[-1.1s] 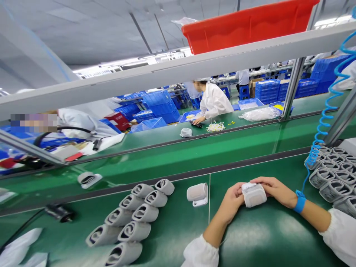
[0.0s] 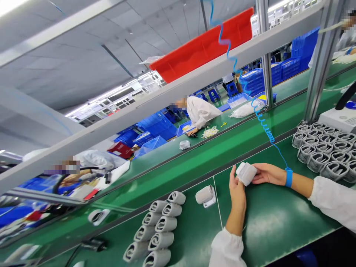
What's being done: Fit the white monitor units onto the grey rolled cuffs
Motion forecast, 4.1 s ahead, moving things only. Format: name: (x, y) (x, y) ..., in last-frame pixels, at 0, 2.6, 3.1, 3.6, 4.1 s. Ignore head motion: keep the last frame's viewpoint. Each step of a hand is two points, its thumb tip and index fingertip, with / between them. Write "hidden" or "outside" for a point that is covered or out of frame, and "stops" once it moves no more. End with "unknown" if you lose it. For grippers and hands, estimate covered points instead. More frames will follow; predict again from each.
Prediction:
white monitor with grey cuff attached: (246, 174) (230, 131) stops
white monitor with grey cuff attached: (205, 197) (205, 197) (209, 192) (205, 159) (200, 166)
right hand: (253, 167)/(247, 169) (244, 164)/(238, 160) stops

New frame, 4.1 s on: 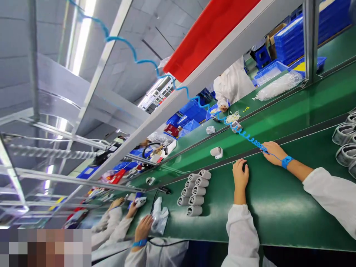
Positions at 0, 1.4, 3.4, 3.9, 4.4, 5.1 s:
grey rolled cuff: hidden hidden hidden (257, 165) (235, 165) (235, 164)
grey rolled cuff: hidden hidden hidden hidden (266, 155) (273, 143)
right hand: (264, 152)/(260, 151) (270, 146)/(267, 138) (262, 166)/(254, 157) (263, 167)/(258, 160) (261, 153)/(264, 148) (277, 142)/(269, 138)

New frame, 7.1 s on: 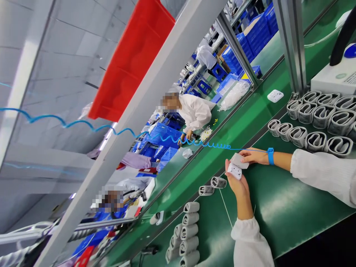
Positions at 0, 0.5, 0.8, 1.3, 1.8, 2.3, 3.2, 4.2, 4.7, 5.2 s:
grey rolled cuff: (219, 182) (219, 182) (219, 182) (219, 182) (219, 182) (219, 182) (219, 182) (219, 182) (231, 142) hidden
grey rolled cuff: (240, 161) (239, 164) (238, 163) (238, 164) (237, 168) (240, 170) (226, 167) (189, 160) stops
white monitor unit: (235, 171) (235, 171) (235, 169) (239, 168) (246, 167) (249, 167) (231, 164) (189, 154) stops
white monitor unit: (275, 96) (275, 96) (275, 96) (275, 96) (275, 96) (275, 96) (275, 96) (275, 96) (229, 141) (212, 157)
left hand: (224, 172)/(225, 160) (226, 173)/(223, 163) (226, 170)/(222, 163) (235, 166)/(234, 164) (237, 165)/(234, 160) (241, 166)/(237, 159) unknown
right hand: (240, 163)/(236, 160) (239, 169)/(235, 161) (237, 170)/(233, 160) (244, 166)/(232, 166) (238, 158)/(232, 158) (243, 164)/(236, 160) (237, 166)/(238, 163) (219, 179)/(207, 174) (225, 149)/(219, 146) (231, 148)/(223, 142)

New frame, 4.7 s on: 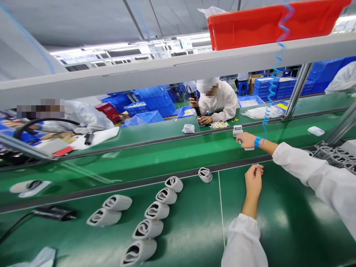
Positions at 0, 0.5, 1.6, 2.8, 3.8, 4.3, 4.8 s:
grey rolled cuff: (249, 147) hidden (261, 163) (255, 161) (252, 165) stops
white monitor unit: (276, 143) (240, 148) (272, 160) (295, 154) (284, 159) (289, 158) (303, 159)
left hand: (259, 168)/(263, 168) (254, 163)/(256, 163) (238, 164)/(238, 158) (235, 164)/(235, 157) (240, 166)/(238, 157) (242, 167)/(234, 159) (245, 165)/(240, 161)
right hand: (242, 149)/(235, 144) (244, 153)/(238, 144) (262, 151)/(258, 156) (261, 161)/(254, 154) (256, 167)/(250, 158) (253, 169)/(249, 158) (257, 169)/(251, 159)

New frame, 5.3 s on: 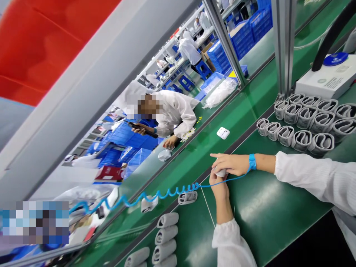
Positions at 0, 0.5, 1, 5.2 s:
grey rolled cuff: (187, 198) (187, 198) (187, 198) (224, 163)
grey rolled cuff: (221, 171) (219, 172) (225, 170) (182, 151)
white monitor unit: (223, 170) (228, 168) (233, 167) (180, 148)
white monitor unit: (223, 133) (223, 133) (223, 133) (213, 175)
left hand: (222, 167)/(219, 163) (221, 168)/(218, 161) (227, 169)/(221, 163) (213, 172)/(212, 161)
right hand: (226, 174)/(216, 178) (220, 161)/(216, 160) (229, 165)/(221, 162) (225, 167)/(220, 159)

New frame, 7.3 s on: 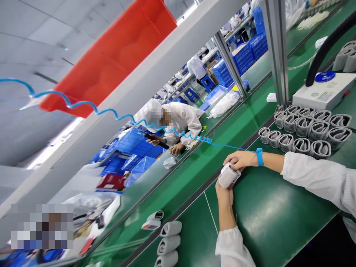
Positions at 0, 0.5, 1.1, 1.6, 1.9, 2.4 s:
grey rolled cuff: (227, 177) (213, 176) (206, 149) (203, 161) stops
white monitor unit: (234, 175) (220, 176) (202, 146) (199, 156) stops
grey rolled cuff: (265, 135) (265, 135) (265, 135) (265, 135) (260, 151) (254, 172)
grey rolled cuff: (275, 139) (275, 139) (275, 139) (275, 139) (273, 154) (270, 169)
left hand: (230, 174)/(226, 168) (225, 173)/(221, 168) (221, 172)/(215, 167) (227, 170)/(223, 164) (248, 173)/(238, 161) (261, 180)/(253, 166)
right hand: (231, 174)/(224, 167) (228, 167)/(226, 165) (216, 142)/(213, 141) unknown

